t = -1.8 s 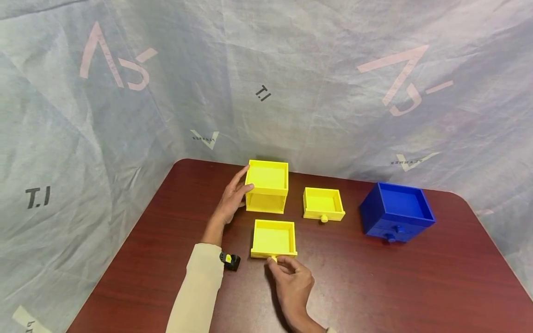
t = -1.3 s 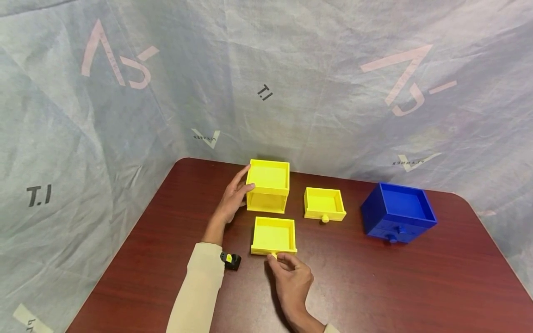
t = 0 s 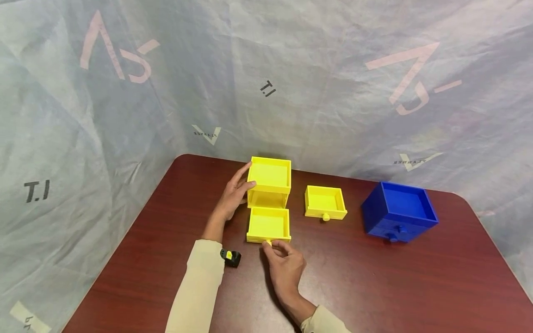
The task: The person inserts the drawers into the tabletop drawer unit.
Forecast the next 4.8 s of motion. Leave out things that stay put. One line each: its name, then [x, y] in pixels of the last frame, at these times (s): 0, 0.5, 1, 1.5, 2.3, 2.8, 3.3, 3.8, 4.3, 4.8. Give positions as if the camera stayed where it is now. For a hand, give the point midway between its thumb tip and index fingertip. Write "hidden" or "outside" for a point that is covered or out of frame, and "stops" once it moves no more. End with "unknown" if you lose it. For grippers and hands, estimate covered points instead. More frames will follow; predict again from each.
small yellow drawer with knob: [269, 226] [267, 221] [267, 219] [267, 217] [266, 215] [266, 214] [265, 212] stops
right hand: [266, 244] [264, 239] [264, 237] [264, 234] [264, 232] [263, 231] [263, 228] [263, 227] stops

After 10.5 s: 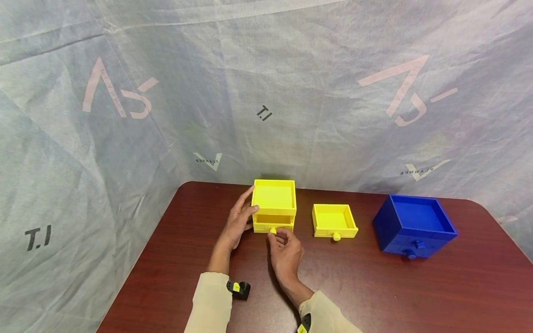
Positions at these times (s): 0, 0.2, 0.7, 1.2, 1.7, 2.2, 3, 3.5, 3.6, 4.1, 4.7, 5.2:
right hand: [273, 232] [274, 233] [276, 234] [281, 235] [287, 236] [296, 236] [319, 234] [335, 235] [338, 235] [349, 237] [340, 234] [337, 236]

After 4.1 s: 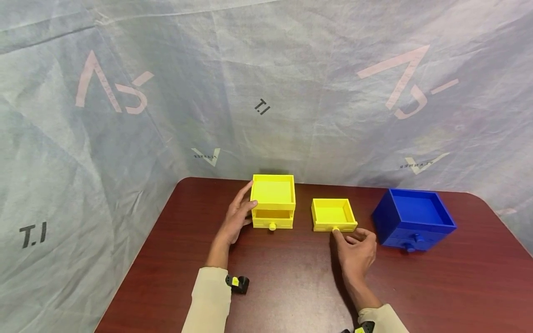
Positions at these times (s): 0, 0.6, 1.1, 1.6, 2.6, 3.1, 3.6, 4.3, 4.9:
right hand: [348, 231] [339, 229] [337, 231] [336, 231] [338, 231] [337, 231] [333, 232] [328, 235] [327, 236]

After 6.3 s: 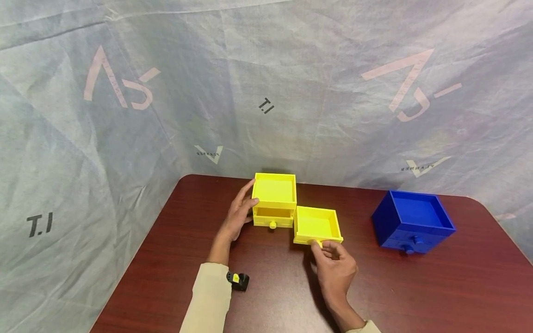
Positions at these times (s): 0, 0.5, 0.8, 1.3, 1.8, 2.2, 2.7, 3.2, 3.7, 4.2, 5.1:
small yellow drawer with knob: [317, 226] [318, 226] [318, 228] [315, 228] [311, 229] [307, 228] [301, 228] [296, 228] [290, 228] [283, 227] [275, 225]
right hand: [319, 244] [320, 245] [320, 247] [318, 246] [313, 247] [308, 247] [302, 247] [296, 247] [290, 247] [284, 246] [275, 245]

